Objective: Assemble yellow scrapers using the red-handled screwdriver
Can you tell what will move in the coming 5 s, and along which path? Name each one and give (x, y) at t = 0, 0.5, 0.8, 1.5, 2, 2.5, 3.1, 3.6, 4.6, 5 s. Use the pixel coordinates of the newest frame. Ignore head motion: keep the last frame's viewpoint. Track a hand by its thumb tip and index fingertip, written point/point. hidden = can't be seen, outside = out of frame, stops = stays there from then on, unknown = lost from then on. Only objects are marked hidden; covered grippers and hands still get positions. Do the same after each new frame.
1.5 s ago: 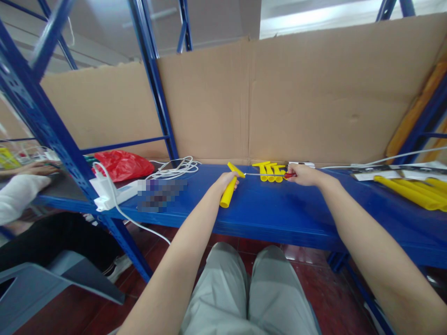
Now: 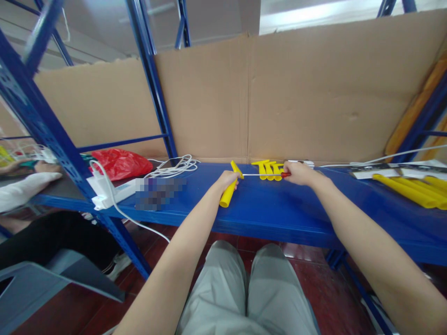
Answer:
right hand: (286, 176)/(284, 174) (286, 175)/(283, 173) (286, 175)/(285, 173) (285, 180)/(284, 180) (285, 183)/(289, 183) (286, 182)/(287, 184) (287, 181)/(288, 183) (285, 181)/(288, 183) (284, 182)/(289, 184) (285, 184)/(292, 183)

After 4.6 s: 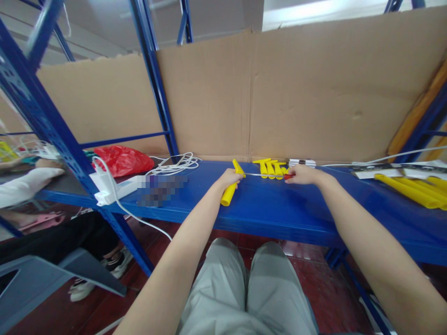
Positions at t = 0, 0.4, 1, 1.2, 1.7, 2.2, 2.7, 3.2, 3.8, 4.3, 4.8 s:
red-handled screwdriver: (277, 176) (277, 175) (278, 176) (278, 175) (278, 175) (278, 175) (278, 174) (278, 174) (279, 177) (279, 181) (271, 183)
right hand: (286, 181)/(290, 182) (286, 182)/(293, 182) (288, 181)/(294, 181) (287, 181)/(292, 180) (287, 180)/(292, 180) (287, 181)/(292, 182) (290, 178)/(290, 177) (290, 179)/(291, 178) (288, 182)/(293, 182) (288, 185)/(293, 185) (279, 187)/(280, 187)

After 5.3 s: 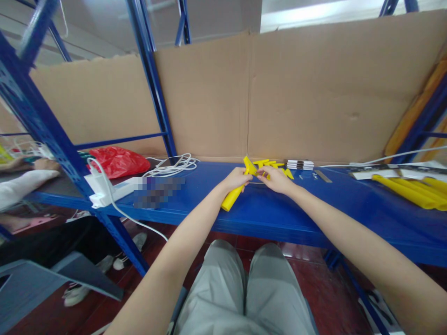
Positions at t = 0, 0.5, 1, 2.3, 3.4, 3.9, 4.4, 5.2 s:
yellow scraper: (237, 189) (239, 190) (239, 191) (239, 190) (239, 190) (239, 191) (238, 190) (228, 187)
left hand: (251, 179)/(250, 180) (252, 181)/(251, 182) (253, 182)/(252, 182) (253, 183)/(253, 183) (252, 183)/(252, 184) (253, 185)/(252, 186) (250, 184)/(250, 184) (237, 179)/(238, 179)
right hand: (258, 176)/(255, 174) (260, 175)/(259, 176) (260, 175)/(259, 177) (261, 176)/(260, 178) (261, 176)/(258, 177) (263, 178)/(260, 180) (267, 176)/(260, 176) (279, 184)/(277, 183)

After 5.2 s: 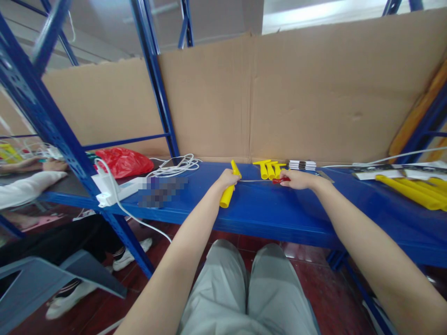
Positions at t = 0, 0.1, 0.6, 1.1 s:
right hand: (281, 184)/(280, 183) (284, 181)/(283, 181) (290, 177)/(288, 176) (289, 177)/(288, 176)

